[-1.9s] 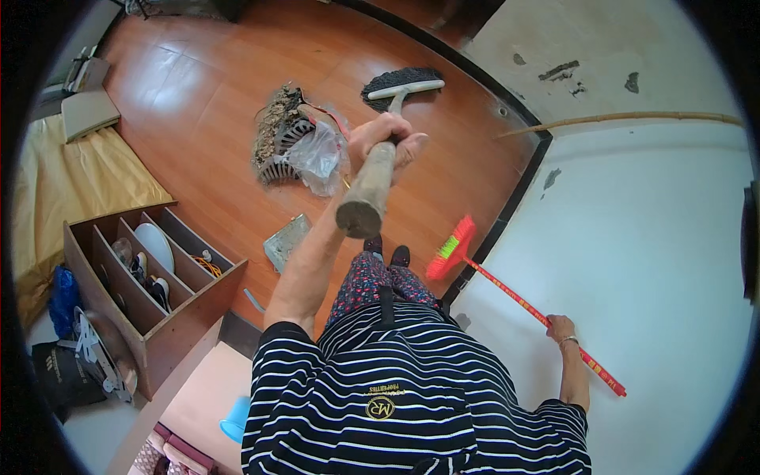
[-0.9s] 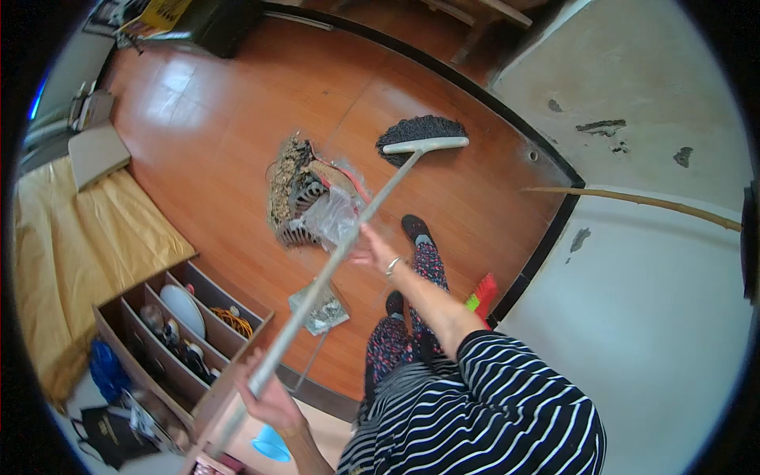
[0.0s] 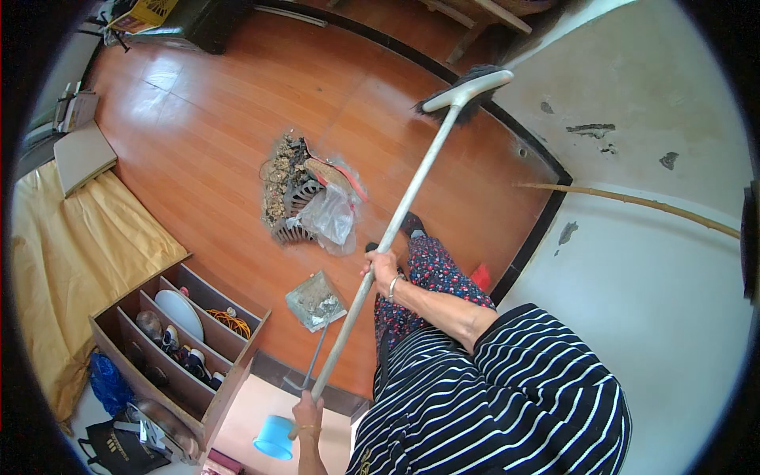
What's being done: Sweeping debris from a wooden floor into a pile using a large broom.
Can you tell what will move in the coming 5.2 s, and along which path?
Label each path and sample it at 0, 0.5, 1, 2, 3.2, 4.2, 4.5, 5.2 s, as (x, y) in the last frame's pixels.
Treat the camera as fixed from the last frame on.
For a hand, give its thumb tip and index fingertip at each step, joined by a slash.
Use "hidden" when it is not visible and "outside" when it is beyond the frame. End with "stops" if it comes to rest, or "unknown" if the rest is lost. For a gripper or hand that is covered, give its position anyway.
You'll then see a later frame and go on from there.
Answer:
gray string mop with long pale handle: (407, 202) (431, 167) (441, 154) (449, 145) (482, 103) (467, 132) (470, 125) (472, 118)
left hand: (320, 400)/(311, 399) (350, 337)/(340, 335) (361, 324)/(353, 322) (349, 295)/(342, 293) (452, 187)/(443, 186) (386, 298)/(380, 297) (426, 221)/(419, 222) (401, 263)/(397, 262)
right hand: (369, 254)/(373, 255) (404, 198)/(411, 197) (416, 182)/(422, 183) (421, 162)/(426, 162) (488, 80)/(488, 81) (447, 155)/(450, 152) (478, 102)/(475, 101) (463, 128)/(466, 129)

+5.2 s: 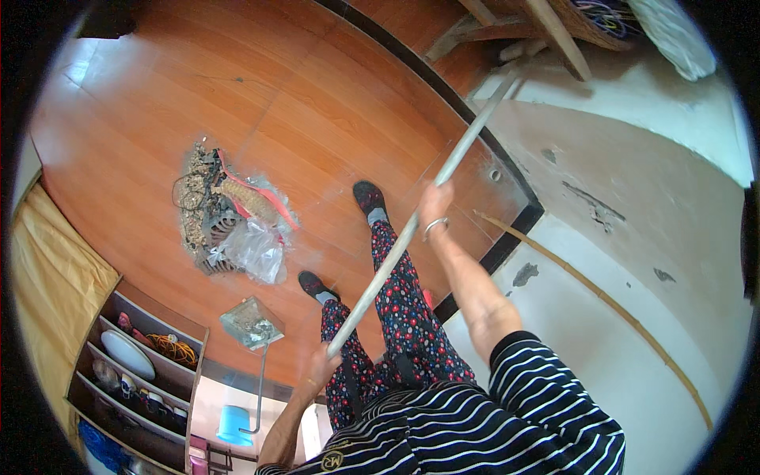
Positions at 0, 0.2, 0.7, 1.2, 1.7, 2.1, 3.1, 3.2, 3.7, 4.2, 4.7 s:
gray string mop with long pale handle: (449, 167) (427, 204) (448, 179) (447, 195) (418, 217) (453, 172) (447, 175) (424, 207) (325, 296) (388, 266) (412, 232)
left hand: (338, 355)/(333, 350) (326, 404)/(322, 396) (341, 365)/(335, 362) (376, 329)/(367, 329) (330, 409)/(327, 406) (349, 355)/(340, 352) (334, 372)/(328, 371) (319, 401)/(314, 398) (293, 472)/(287, 474) (302, 451)/(293, 451) (313, 423)/(305, 419)
right hand: (432, 181)/(435, 182) (397, 245)/(403, 243) (431, 200)/(431, 200) (463, 147)/(464, 151) (394, 247)/(399, 246) (440, 183)/(438, 186) (429, 185)/(428, 190) (402, 222)/(398, 226) (299, 347)/(304, 342) (346, 318)/(353, 318) (381, 255)/(386, 257)

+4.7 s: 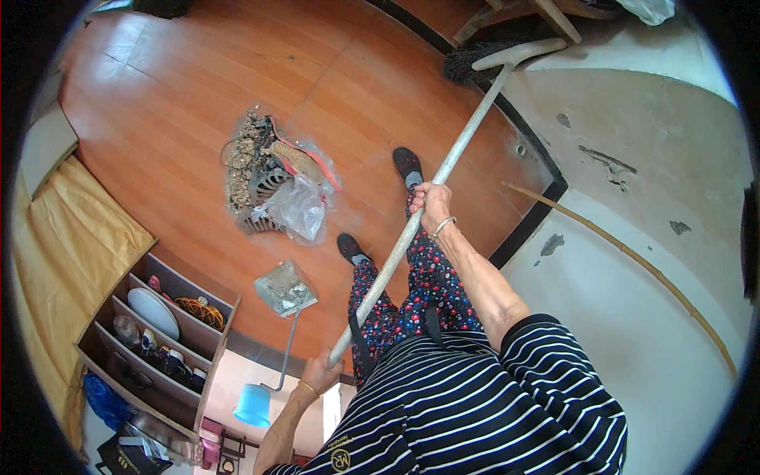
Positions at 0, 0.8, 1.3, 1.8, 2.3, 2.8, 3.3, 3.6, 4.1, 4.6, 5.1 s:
gray string mop with long pale handle: (448, 165) (463, 144) (484, 117) (474, 126) (429, 173) (389, 213) (426, 194) (439, 175) (442, 147) (459, 120) (481, 97)
left hand: (342, 362)/(333, 358) (360, 331)/(356, 328) (416, 233)/(409, 230) (407, 256)/(400, 254) (328, 387)/(316, 388) (299, 426)/(291, 427) (297, 387)/(292, 386) (314, 363)/(306, 362) (307, 326)/(300, 320) (325, 285)/(319, 279) (411, 213)/(401, 214)
right hand: (421, 187)/(425, 188) (446, 160)/(448, 159) (498, 88)/(493, 88) (487, 96)/(483, 96) (391, 214)/(397, 215) (352, 262)/(358, 270) (388, 223)/(398, 229) (406, 196)/(414, 202) (411, 158)/(423, 161) (435, 127)/(445, 130) (485, 75)/(494, 76)

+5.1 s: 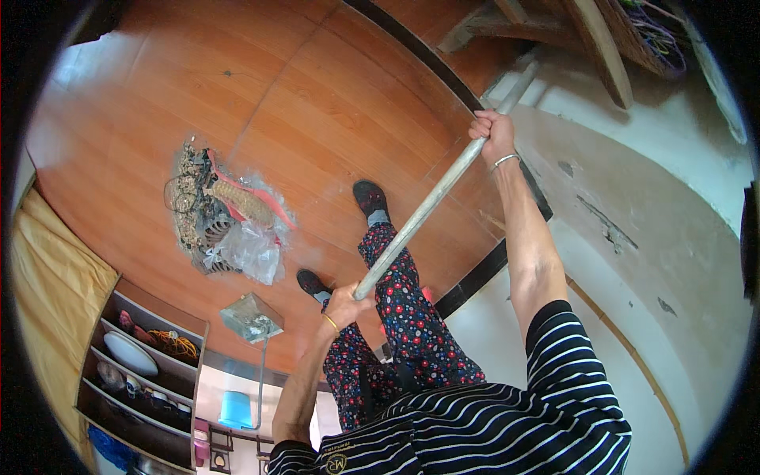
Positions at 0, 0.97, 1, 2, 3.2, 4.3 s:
gray string mop with long pale handle: (471, 151) (460, 199) (467, 190) (416, 246) (416, 238) (283, 302)
left hand: (373, 299)/(361, 296) (333, 381)/(331, 375) (341, 376)/(337, 370) (319, 402)/(318, 397) (317, 380)/(315, 375) (297, 449)/(294, 451)
right hand: (480, 113)/(492, 116) (434, 229)/(426, 233) (447, 215)/(440, 218) (386, 273)/(385, 279) (390, 256)/(391, 261) (268, 362)/(275, 359)

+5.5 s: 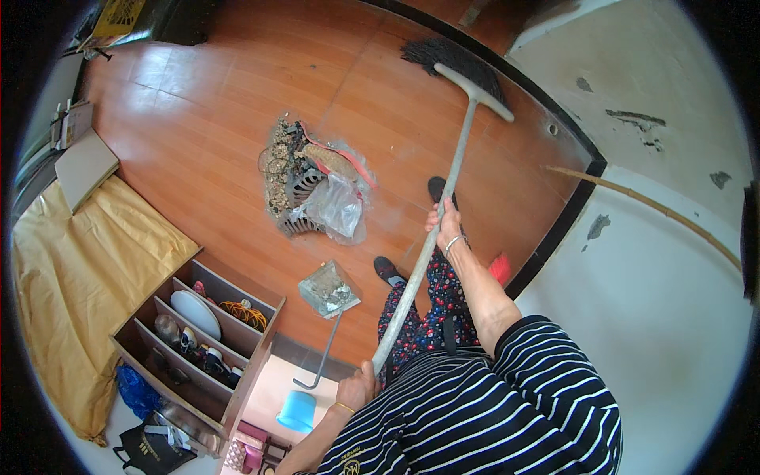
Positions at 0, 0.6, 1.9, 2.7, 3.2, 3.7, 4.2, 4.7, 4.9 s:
gray string mop with long pale handle: (450, 185) (403, 281) (392, 261) (393, 182) (356, 228) (351, 146) (394, 226) (405, 352) (461, 320)
left hand: (377, 382)/(364, 374) (332, 438)/(326, 431) (377, 421)/(369, 417) (379, 345)/(375, 345) (361, 397)/(355, 399) (373, 317)/(367, 317) (379, 367)/(374, 365) (392, 357)/(387, 368) (426, 320)/(415, 336)
right hand: (449, 197)/(437, 208) (399, 301)/(389, 314) (390, 285)/(389, 294) (392, 190)/(394, 205) (351, 253)/(357, 263) (352, 154)/(354, 165) (397, 235)/(398, 241) (485, 346)/(488, 332) (555, 340)/(559, 328)

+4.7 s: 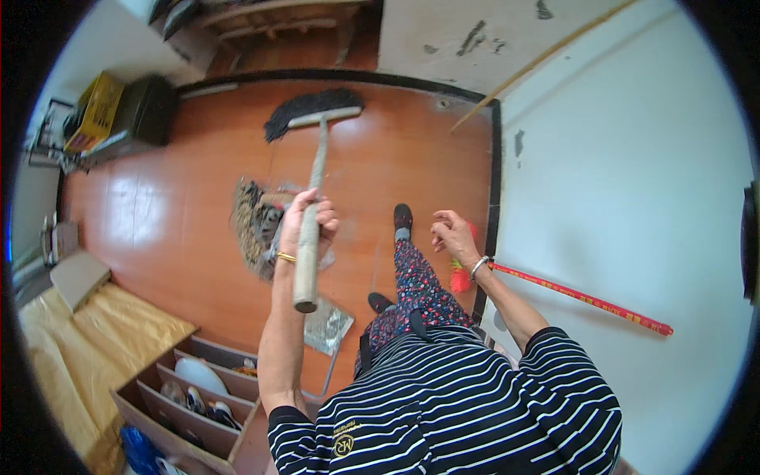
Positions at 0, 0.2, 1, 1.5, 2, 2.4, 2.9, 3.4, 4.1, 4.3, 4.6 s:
gray string mop with long pale handle: (317, 172) (324, 107) (317, 40) outside outside outside (461, 80) (442, 88) (434, 46) (468, 58) (502, 71)
bamboo pole: (540, 59) (540, 59) (559, 60) (584, 108) (603, 175) (605, 182) (592, 138) stops
left hand: (313, 187)/(313, 203) (300, 107)/(298, 118) (267, 33)/(272, 41) outside outside outside (494, 100)/(496, 105) (408, 109)/(408, 113) (389, 70)/(384, 70) (426, 84)/(428, 86) (473, 96)/(474, 97)
right hand: (437, 225)/(436, 217) (504, 195)/(505, 190) (591, 15)/(596, 22) (620, 57)/(623, 68) (653, 141)/(651, 149) (647, 152)/(650, 160) (603, 174)/(619, 168) (551, 98)/(551, 99) (534, 37)/(542, 43) (587, 71)/(589, 76) (629, 101)/(632, 114)

